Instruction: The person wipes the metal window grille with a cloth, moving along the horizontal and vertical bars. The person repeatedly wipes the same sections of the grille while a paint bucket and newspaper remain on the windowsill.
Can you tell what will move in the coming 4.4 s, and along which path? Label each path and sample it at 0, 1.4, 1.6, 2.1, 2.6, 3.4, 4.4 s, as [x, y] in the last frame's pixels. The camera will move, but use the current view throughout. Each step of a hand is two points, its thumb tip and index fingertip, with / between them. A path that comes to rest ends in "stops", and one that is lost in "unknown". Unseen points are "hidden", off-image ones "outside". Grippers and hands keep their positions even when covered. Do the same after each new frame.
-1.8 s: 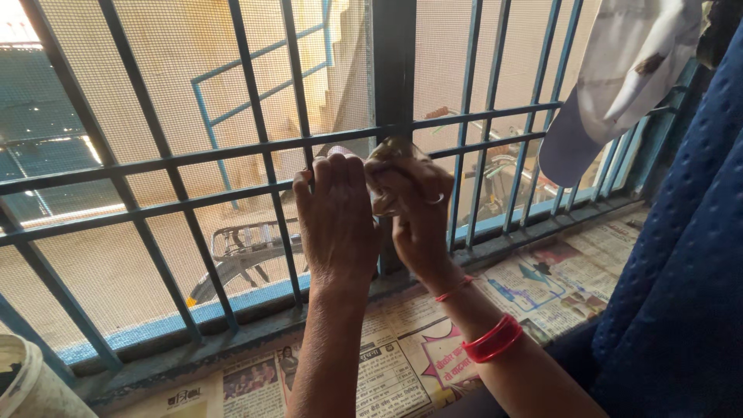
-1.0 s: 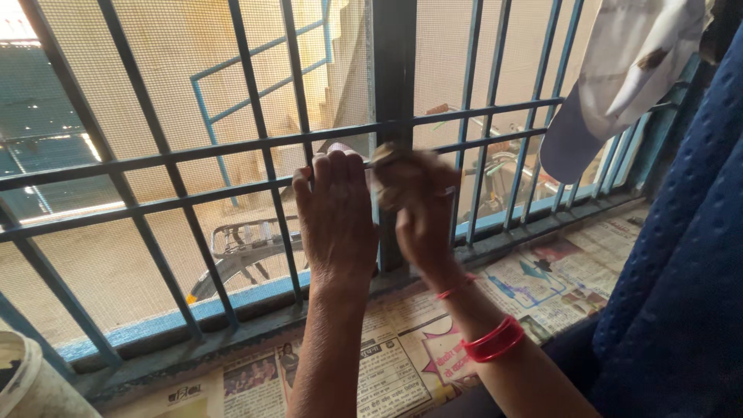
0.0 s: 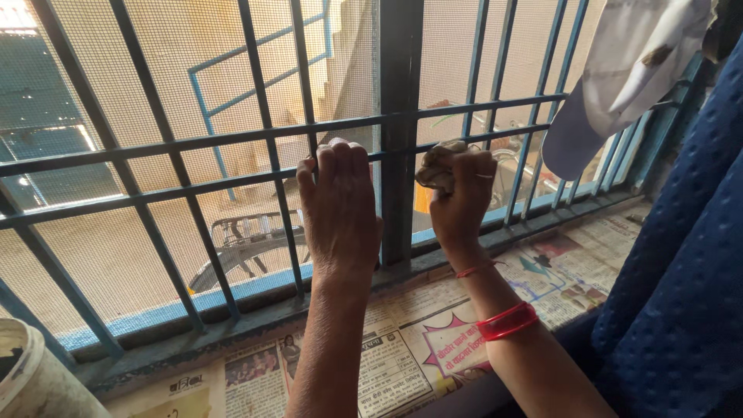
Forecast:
crumpled beige cleaning cloth: [441, 166] [423, 224] [434, 187] [426, 229] [433, 189] [448, 217] [431, 202]
right hand: [443, 173]/[438, 160] [422, 230]/[421, 227] [430, 191]/[419, 185] [428, 235]/[427, 230] [432, 201]/[427, 206] [424, 231]/[421, 230] [429, 211]/[430, 203]

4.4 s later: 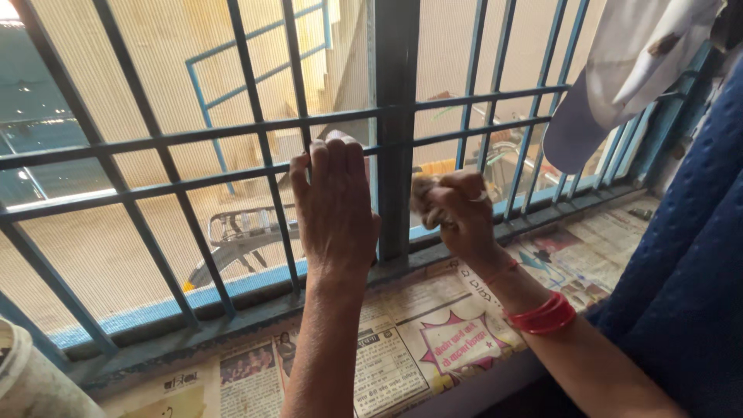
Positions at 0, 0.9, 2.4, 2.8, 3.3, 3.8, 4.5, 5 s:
crumpled beige cleaning cloth: [430, 195] [431, 219] [406, 173] [401, 223] [459, 167] [462, 177] [460, 175] [480, 202]
right hand: [428, 205]/[428, 196] [393, 262]/[397, 262] [391, 190]/[399, 194] [404, 247]/[412, 242] [453, 176]/[451, 149] [458, 173]/[455, 152] [465, 172]/[467, 153] [469, 196]/[463, 194]

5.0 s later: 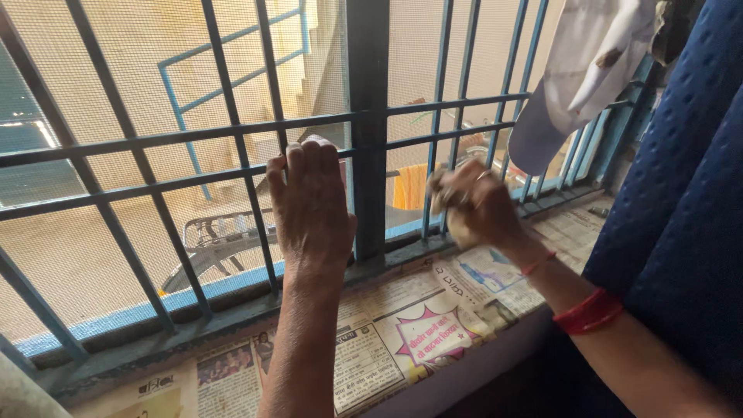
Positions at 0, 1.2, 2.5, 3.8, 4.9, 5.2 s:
crumpled beige cleaning cloth: [450, 203] [456, 200] [515, 92] [388, 128] [488, 103] [485, 100]
left hand: [323, 197]/[325, 146] [327, 201]/[327, 152] [319, 192]/[323, 149] [330, 192]/[330, 157] [321, 180]/[325, 149] [324, 181]/[326, 148]
right hand: [440, 198]/[434, 195] [444, 191]/[448, 179] [511, 99]/[518, 90] [379, 154]/[373, 145] [485, 120]/[477, 107] [474, 125]/[468, 106]

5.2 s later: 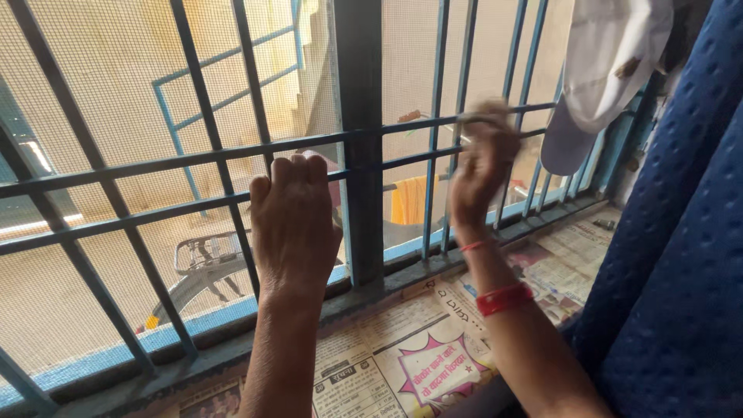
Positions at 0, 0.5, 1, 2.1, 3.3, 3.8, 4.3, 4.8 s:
crumpled beige cleaning cloth: [483, 121] [473, 124] [410, 146] [418, 144] [439, 133] [428, 139] stops
right hand: [472, 146]/[465, 127] [467, 140]/[462, 130] [391, 167]/[395, 146] [408, 173]/[403, 146] [423, 157]/[413, 146] [410, 164]/[401, 159] [412, 176]/[401, 166] [412, 173]/[401, 163]

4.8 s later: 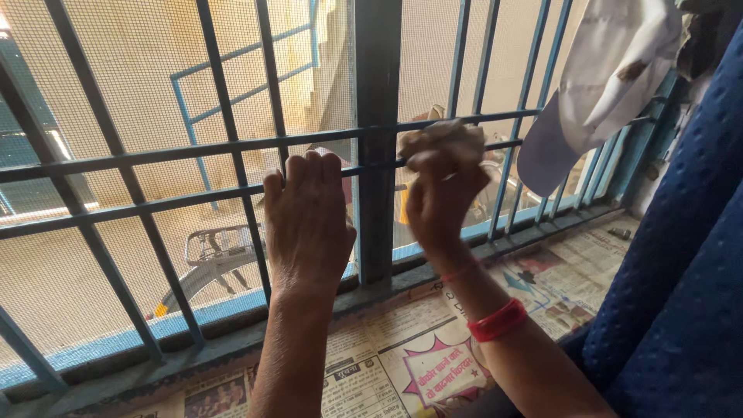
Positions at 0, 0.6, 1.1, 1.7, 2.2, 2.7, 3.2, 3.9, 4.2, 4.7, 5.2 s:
crumpled beige cleaning cloth: [442, 143] [444, 146] [448, 145] [444, 135] [471, 140] [467, 141] [472, 137] [471, 142] [477, 144] [506, 129] [500, 136]
right hand: [425, 174]/[415, 163] [419, 175]/[411, 167] [426, 164]/[417, 159] [437, 164]/[438, 137] [466, 152]/[467, 140] [458, 151]/[457, 141] [454, 149]/[468, 136] [458, 171]/[457, 142] [470, 155]/[470, 139] [494, 148]/[492, 127] [496, 152]/[482, 132]

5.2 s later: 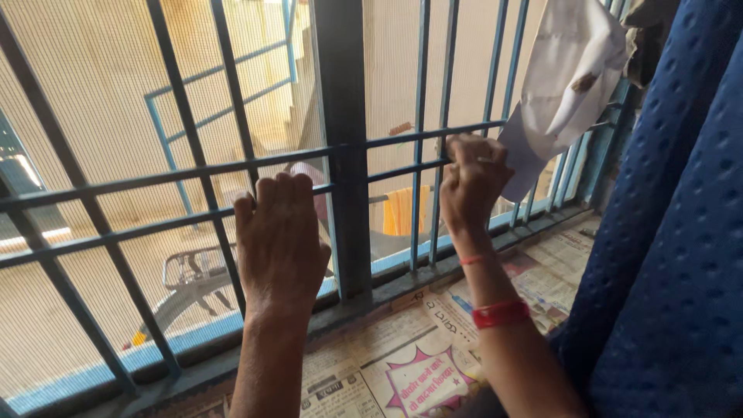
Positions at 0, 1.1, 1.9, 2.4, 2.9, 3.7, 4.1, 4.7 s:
crumpled beige cleaning cloth: [467, 149] [481, 155] [472, 185] [468, 232] [468, 231] [466, 239] [491, 195] [485, 238]
right hand: [464, 164]/[450, 145] [469, 162]/[482, 155] [469, 188]/[471, 181] [457, 228]/[461, 224] [465, 228]/[462, 224] [463, 231]/[466, 229] [493, 190]/[498, 175] [486, 228]/[488, 219]

